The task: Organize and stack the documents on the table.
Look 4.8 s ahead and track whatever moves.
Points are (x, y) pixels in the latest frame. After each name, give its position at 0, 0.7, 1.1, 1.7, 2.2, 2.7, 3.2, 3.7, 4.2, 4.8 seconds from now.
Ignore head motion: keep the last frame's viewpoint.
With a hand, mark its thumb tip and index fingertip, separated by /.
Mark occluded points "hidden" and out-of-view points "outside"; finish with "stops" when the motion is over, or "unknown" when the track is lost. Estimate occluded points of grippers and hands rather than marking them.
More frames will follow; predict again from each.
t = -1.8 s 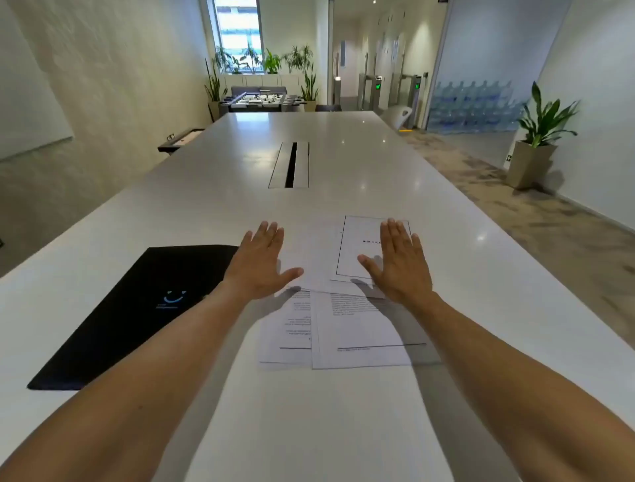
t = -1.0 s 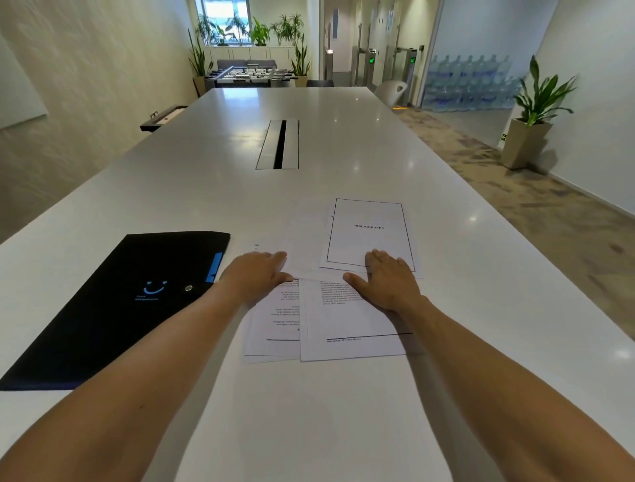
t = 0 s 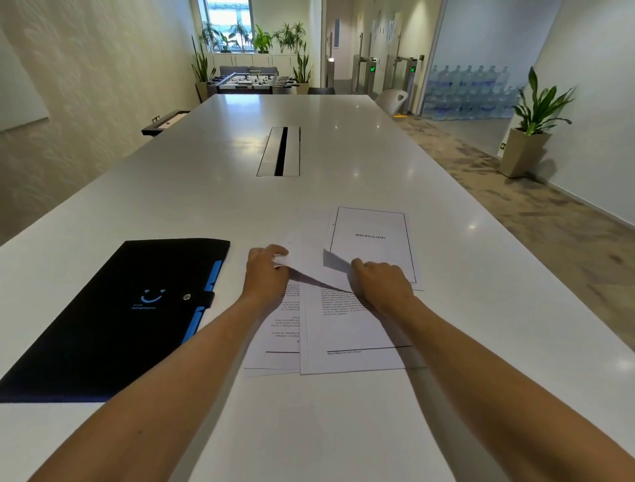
bibliography title sheets: (370, 244) (323, 251) (323, 235) (325, 221) (325, 221) (326, 226) (342, 219) (349, 280) (349, 286) (349, 285)
printed text pages: (278, 322) (278, 322) (278, 322) (278, 322) (278, 322) (278, 322) (278, 322) (273, 305) (273, 306) (275, 297)
left hand: (282, 262)/(287, 251) (286, 266)/(273, 260) (283, 262)/(281, 245) (288, 244)/(278, 223) (287, 221)/(275, 201) (286, 227)/(272, 201) (277, 225)/(269, 211) (280, 291)/(233, 263) (279, 291)/(243, 263) (280, 283)/(273, 272)
right hand: (359, 274)/(362, 272) (297, 288)/(300, 290) (352, 250)/(373, 243) (359, 227)/(366, 204) (360, 229)/(372, 202) (362, 238)/(382, 204) (376, 217)/(384, 202) (380, 274)/(384, 269) stops

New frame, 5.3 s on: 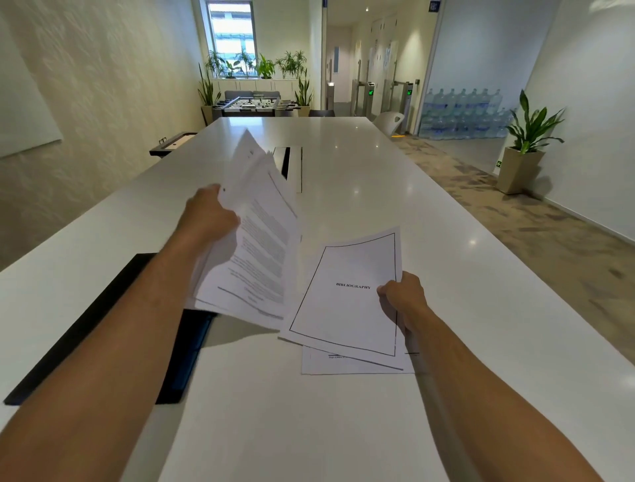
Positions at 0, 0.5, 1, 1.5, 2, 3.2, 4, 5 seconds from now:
bibliography title sheets: (351, 294) (362, 318) hidden hidden hidden hidden hidden hidden
printed text pages: (250, 241) (313, 224) (339, 272) (342, 234) (340, 237) (292, 304) (290, 310) (287, 331)
document with AB logo: (347, 364) (347, 364) (347, 364) (347, 364) (347, 364) (370, 314) (366, 312) (330, 239)
left hand: (237, 215)/(235, 199) (271, 211)/(270, 194) (297, 247)/(299, 241) (297, 206)/(298, 198) (317, 230)/(293, 205) (265, 281)/(265, 264) (264, 294)/(265, 281) (258, 269)/(263, 280)
right hand: (383, 288)/(386, 283) (382, 273)/(385, 250) (377, 252)/(373, 251) (389, 211)/(386, 200) (370, 239)/(378, 218) (374, 304)/(413, 283) (381, 305)/(393, 298) (365, 240)/(375, 228)

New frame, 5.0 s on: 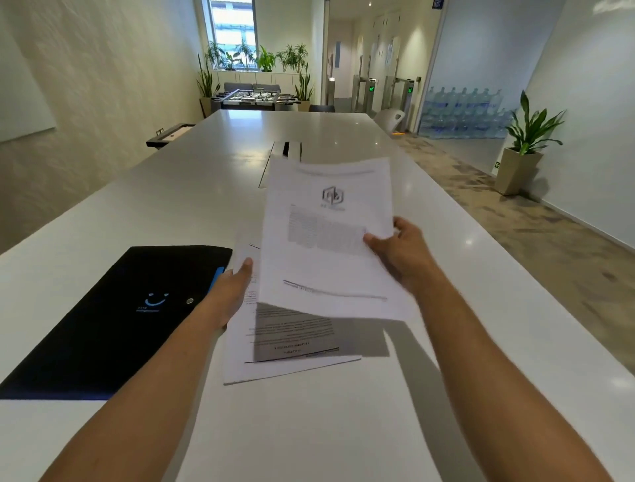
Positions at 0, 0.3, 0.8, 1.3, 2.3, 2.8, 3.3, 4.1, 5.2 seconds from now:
document with AB logo: (329, 237) (302, 301) (297, 286) (318, 195) (316, 231) (315, 222) (318, 226) (314, 204) (332, 224)
left hand: (255, 265)/(260, 276) (246, 253)/(260, 269) (266, 275)/(268, 256) (280, 202)/(274, 179) (276, 228)/(279, 214) (269, 219)/(271, 208) (280, 226)/(276, 213) (287, 229)/(275, 214) (266, 225)/(255, 212)
right hand: (364, 238)/(374, 226) (336, 289)/(343, 274) (330, 278)/(334, 272) (356, 206)/(374, 183) (358, 242)/(367, 213) (365, 233)/(371, 209) (357, 244)/(367, 223) (363, 256)/(378, 252) (381, 240)/(386, 223)

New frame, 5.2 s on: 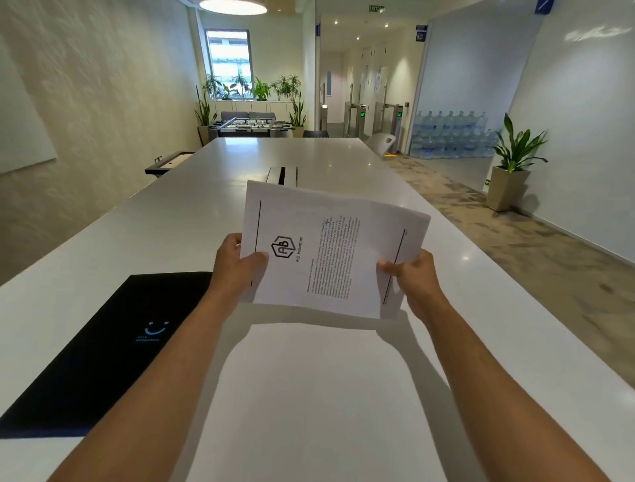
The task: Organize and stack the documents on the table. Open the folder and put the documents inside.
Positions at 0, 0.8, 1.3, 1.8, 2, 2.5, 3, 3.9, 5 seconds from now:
black folder with blue dividers: (121, 346) (121, 346) (121, 346) (121, 346) (121, 346) (121, 346) (121, 346) (128, 347) (184, 346)
document with AB logo: (329, 252) (321, 271) (319, 273) (302, 257) (291, 269) (286, 291) (307, 313) (340, 330) (346, 332)
left hand: (265, 251)/(255, 239) (261, 268)/(254, 256) (249, 260)/(240, 250) (262, 271)/(265, 267) (264, 273)/(249, 272) (267, 270)/(265, 251) (278, 292)/(279, 271) (217, 321)/(195, 323) (229, 329)/(224, 310)
right hand: (378, 263)/(382, 245) (374, 279)/(374, 259) (372, 285)/(372, 265) (341, 296)/(346, 278) (322, 311)/(329, 293) (347, 294)/(350, 276) (341, 307)/(333, 284) (372, 320)/(384, 301) (232, 328)/(238, 322)

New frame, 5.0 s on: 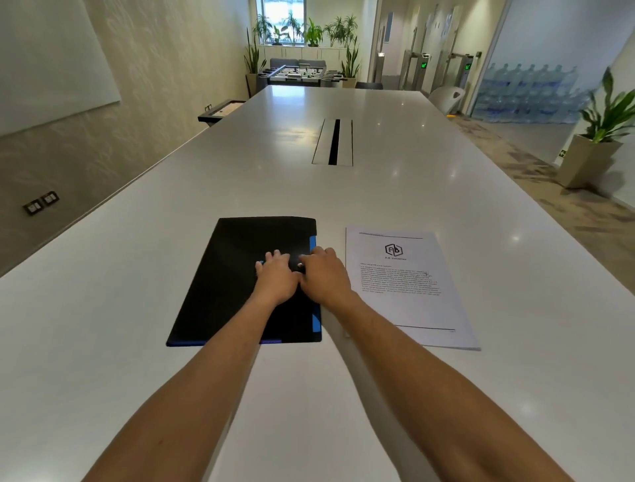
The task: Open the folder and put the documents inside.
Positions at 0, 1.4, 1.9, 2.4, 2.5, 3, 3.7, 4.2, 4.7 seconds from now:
black folder with blue dividers: (256, 276) (261, 278) (299, 259) (316, 250) (321, 249) (320, 251) (321, 268) stops
left hand: (292, 269)/(286, 251) (318, 270)/(300, 245) (309, 207)/(306, 212) (351, 243)/(320, 218) (354, 240)/(323, 222) (320, 223)/(325, 202) (358, 270)/(355, 266) stops
right hand: (295, 268)/(300, 264) (345, 245)/(343, 248) (382, 223)/(377, 223) (396, 220)/(390, 222) (401, 221)/(394, 224) (400, 219)/(393, 223) (441, 277)/(458, 277) (442, 265)/(451, 279) (447, 281)/(443, 278)

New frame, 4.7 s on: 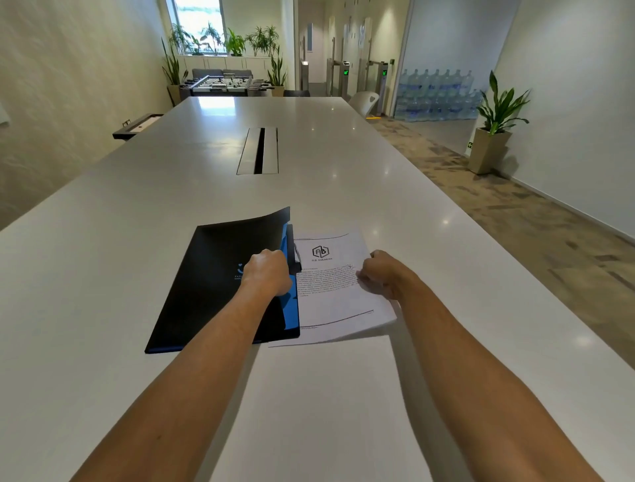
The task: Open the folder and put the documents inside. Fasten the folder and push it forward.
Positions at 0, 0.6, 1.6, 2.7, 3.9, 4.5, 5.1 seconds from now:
black folder with blue dividers: (235, 280) (232, 279) (226, 280) (234, 276) (255, 265) (262, 275) (263, 275)
document with AB logo: (332, 285) (355, 212) (305, 259) (288, 249) (285, 223) hidden hidden
left hand: (281, 275)/(276, 271) (270, 266)/(273, 270) (275, 269)/(273, 269) (275, 247)/(272, 236) (288, 225)/(280, 216) (315, 264)/(306, 245) (305, 275)/(300, 258)
right hand: (365, 273)/(362, 270) (396, 201)/(397, 185) (328, 234)/(325, 224) (282, 246)/(292, 229) (284, 241)/(294, 228) (335, 257)/(343, 248) (312, 269)/(306, 260)

